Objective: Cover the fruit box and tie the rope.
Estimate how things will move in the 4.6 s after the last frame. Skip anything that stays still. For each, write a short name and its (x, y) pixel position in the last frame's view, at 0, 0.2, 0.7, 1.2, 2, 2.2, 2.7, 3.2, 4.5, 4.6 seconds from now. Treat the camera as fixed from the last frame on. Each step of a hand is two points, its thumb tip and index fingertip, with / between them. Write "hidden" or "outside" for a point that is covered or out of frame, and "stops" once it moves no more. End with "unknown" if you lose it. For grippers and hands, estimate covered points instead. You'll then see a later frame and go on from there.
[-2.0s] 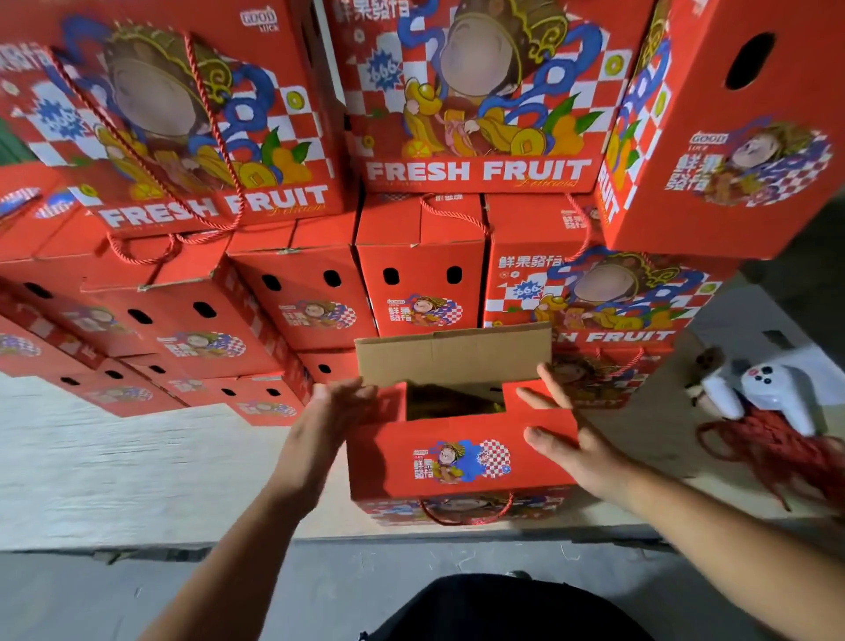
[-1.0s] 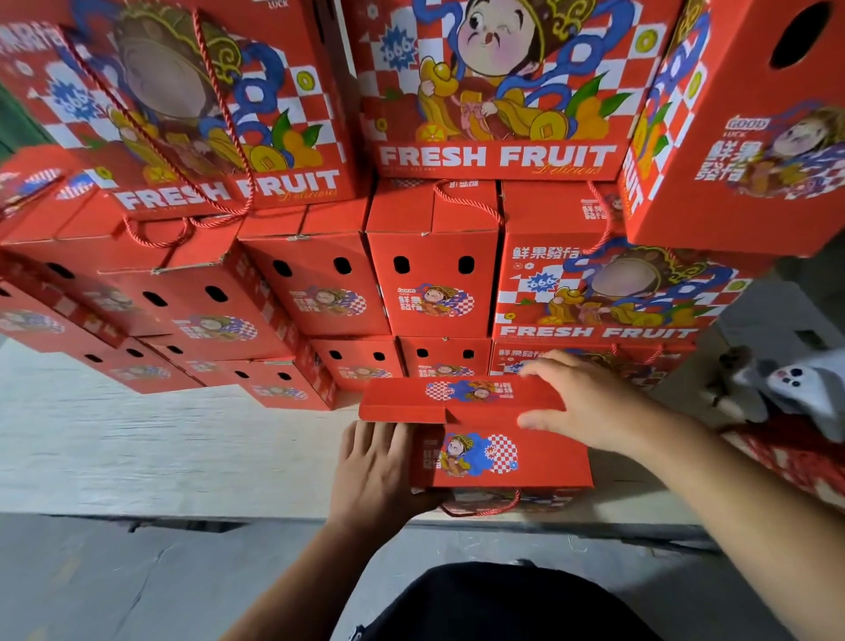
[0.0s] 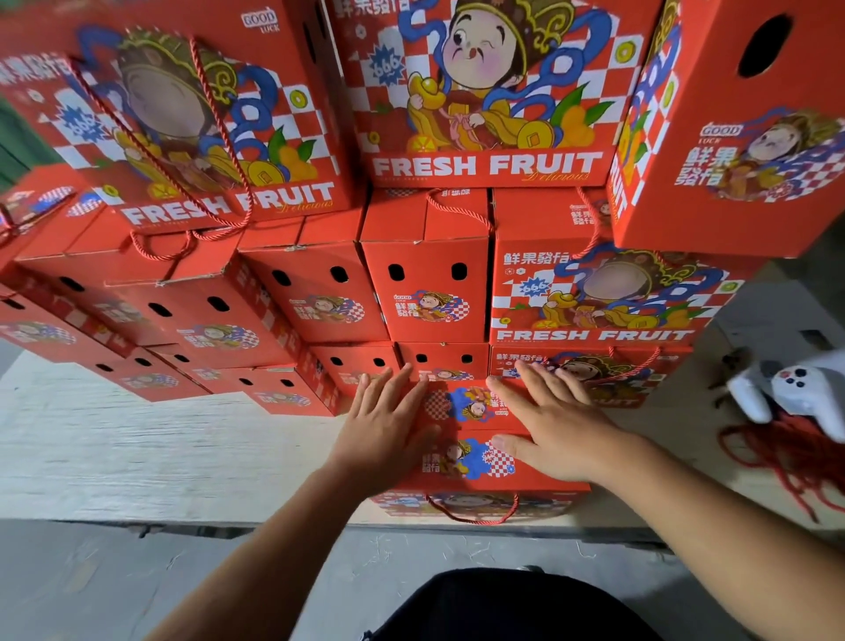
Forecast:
red fruit gift box with rope handles: (475, 445) (473, 444) (474, 448) (471, 446) (467, 456) (468, 453) (439, 465) (442, 447) (506, 442) (507, 441)
left hand: (440, 422)/(424, 372) (466, 450)/(451, 396) (375, 384)/(405, 399) (387, 404)/(398, 405) (380, 380)/(381, 396) (443, 372)/(422, 395) (440, 370)/(461, 369) (404, 417)/(408, 392) (414, 437)/(378, 411) (417, 431)/(415, 423)
right hand: (491, 429)/(491, 369) (456, 445)/(457, 387) (545, 377)/(543, 392) (393, 474)/(429, 408) (519, 469)/(562, 485) (510, 466)/(475, 506) (494, 396)/(444, 396) (523, 298)/(501, 319) (600, 366)/(602, 416) (618, 376)/(619, 408)

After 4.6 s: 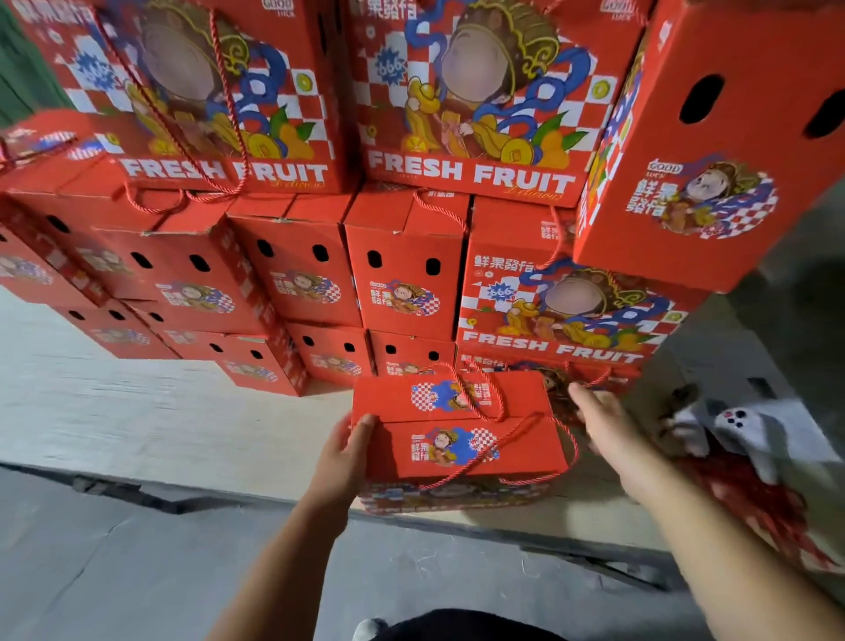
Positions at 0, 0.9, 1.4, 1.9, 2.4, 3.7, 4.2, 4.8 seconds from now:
red fruit gift box with rope handles: (457, 436) (412, 440) (133, 429) outside outside hidden hidden hidden
left hand: (373, 414)/(373, 409) (327, 448)/(341, 442) (29, 450)/(65, 423) outside outside (339, 452)/(368, 470) (795, 539)/(826, 569) outside
right hand: (566, 386)/(564, 417) (493, 408)/(490, 408) (207, 407)/(207, 387) (20, 378)/(38, 341) outside (346, 467)/(347, 432) (790, 564)/(790, 519) outside

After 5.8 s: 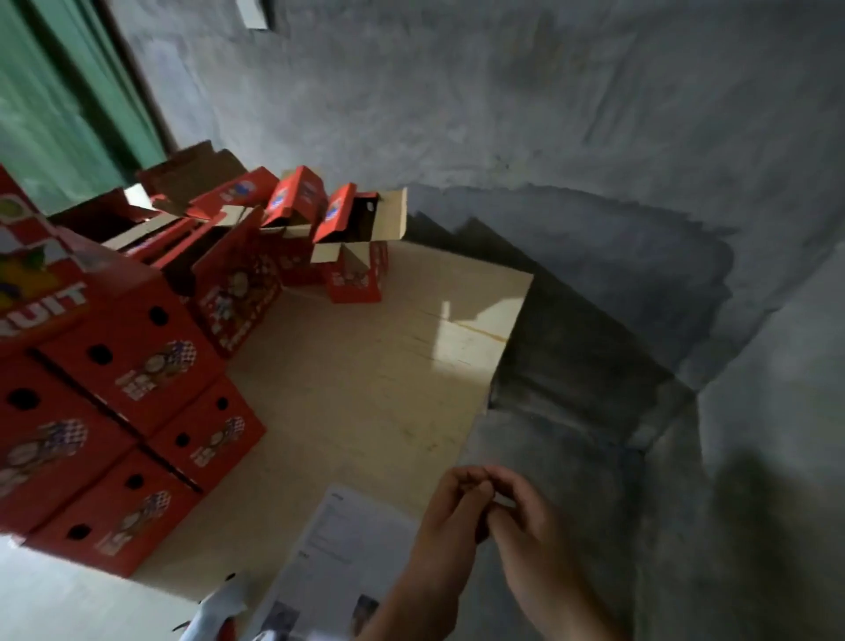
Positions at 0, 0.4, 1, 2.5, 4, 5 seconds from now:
red fruit gift box with rope handles: (357, 248) (357, 248) (357, 248) (409, 306) (390, 377) outside
left hand: (483, 488)/(495, 489) (489, 355)/(500, 349) (435, 264)/(439, 264) (392, 313)/(365, 285) (372, 381)/(365, 391) outside
right hand: (486, 508)/(471, 473) (497, 353)/(481, 334) (438, 257)/(427, 249) (407, 237)/(389, 221) (375, 260)/(353, 245) outside

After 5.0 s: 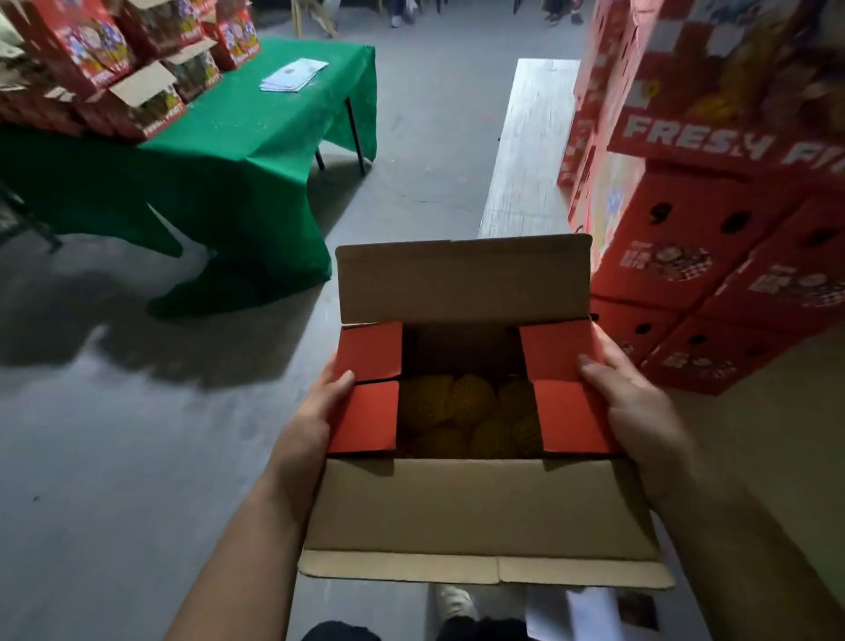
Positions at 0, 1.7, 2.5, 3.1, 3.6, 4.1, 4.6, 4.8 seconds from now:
red fruit gift box with rope handles: (470, 410) (517, 131) (516, 98) (519, 90) (519, 103) (515, 114) (514, 109) (516, 117)
left hand: (354, 374)/(365, 349) (534, 123)/(549, 129) (542, 92)/(560, 106) (522, 114)/(565, 105) (496, 143)/(540, 137) (498, 153)/(534, 136) (499, 140)/(532, 126) (532, 120)/(552, 122)
right hand: (578, 355)/(583, 317) (548, 184)/(547, 206) (531, 162)/(546, 198) (510, 153)/(539, 163) (546, 141)/(588, 164) (532, 147)/(558, 165) (534, 144)/(570, 157) (535, 158)/(570, 166)

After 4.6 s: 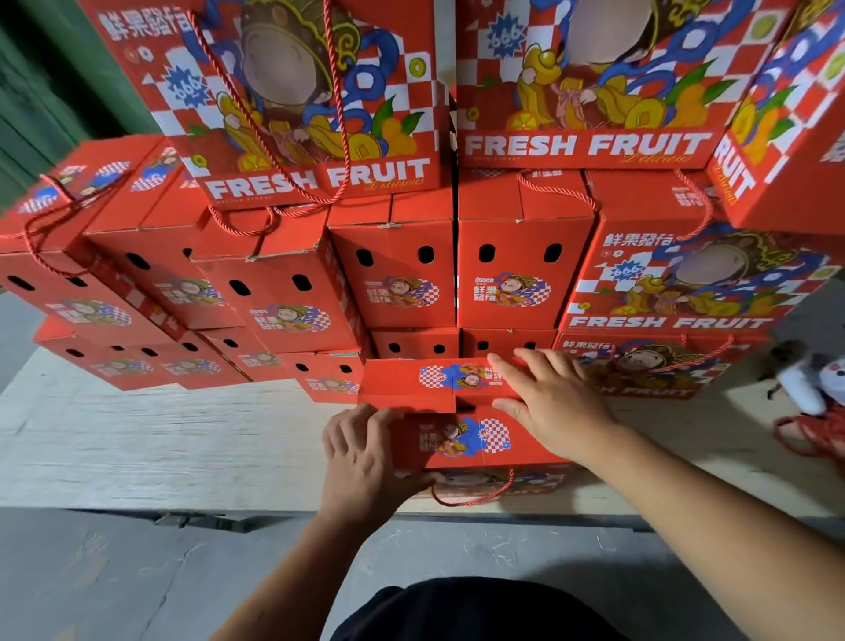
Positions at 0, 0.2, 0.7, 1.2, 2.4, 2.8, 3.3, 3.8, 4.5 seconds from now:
left hand: (441, 469)/(393, 412) (417, 406)/(395, 379) (418, 380)/(405, 362) (425, 393)/(411, 348) (418, 380)/(420, 353) (433, 394)/(435, 361) (447, 494)/(425, 423) (457, 477)/(440, 379) (424, 486)/(411, 401)
right hand: (498, 398)/(494, 352) (494, 401)/(496, 356) (469, 462)/(502, 397) (473, 473)/(505, 408) (476, 490)/(490, 409) (454, 469)/(482, 401) (460, 489)/(482, 421) (442, 475)/(467, 370) (493, 485)/(530, 407)

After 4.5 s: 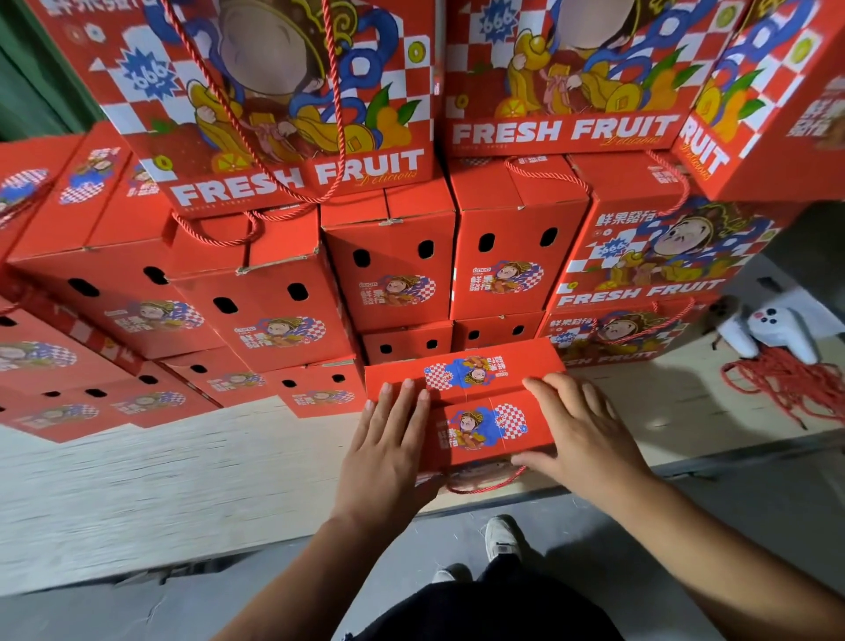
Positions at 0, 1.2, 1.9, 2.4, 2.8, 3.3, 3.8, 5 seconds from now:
red fruit gift box with rope handles: (473, 412) (478, 426) (481, 423) (480, 424) (475, 433) (466, 425) (464, 384) (485, 402)
left hand: (447, 484)/(418, 401) (455, 455)/(433, 381) (367, 382)/(397, 383) (401, 387)/(399, 384) (411, 365)/(418, 374) (514, 317)/(486, 360) (422, 339)/(424, 329) (442, 443)/(413, 390)
right hand: (514, 469)/(535, 389) (518, 406)/(535, 349) (547, 371)/(573, 344) (535, 366)/(530, 387) (585, 420)/(533, 434) (526, 391)/(488, 404) (569, 255)/(541, 264) (537, 365)/(546, 362)

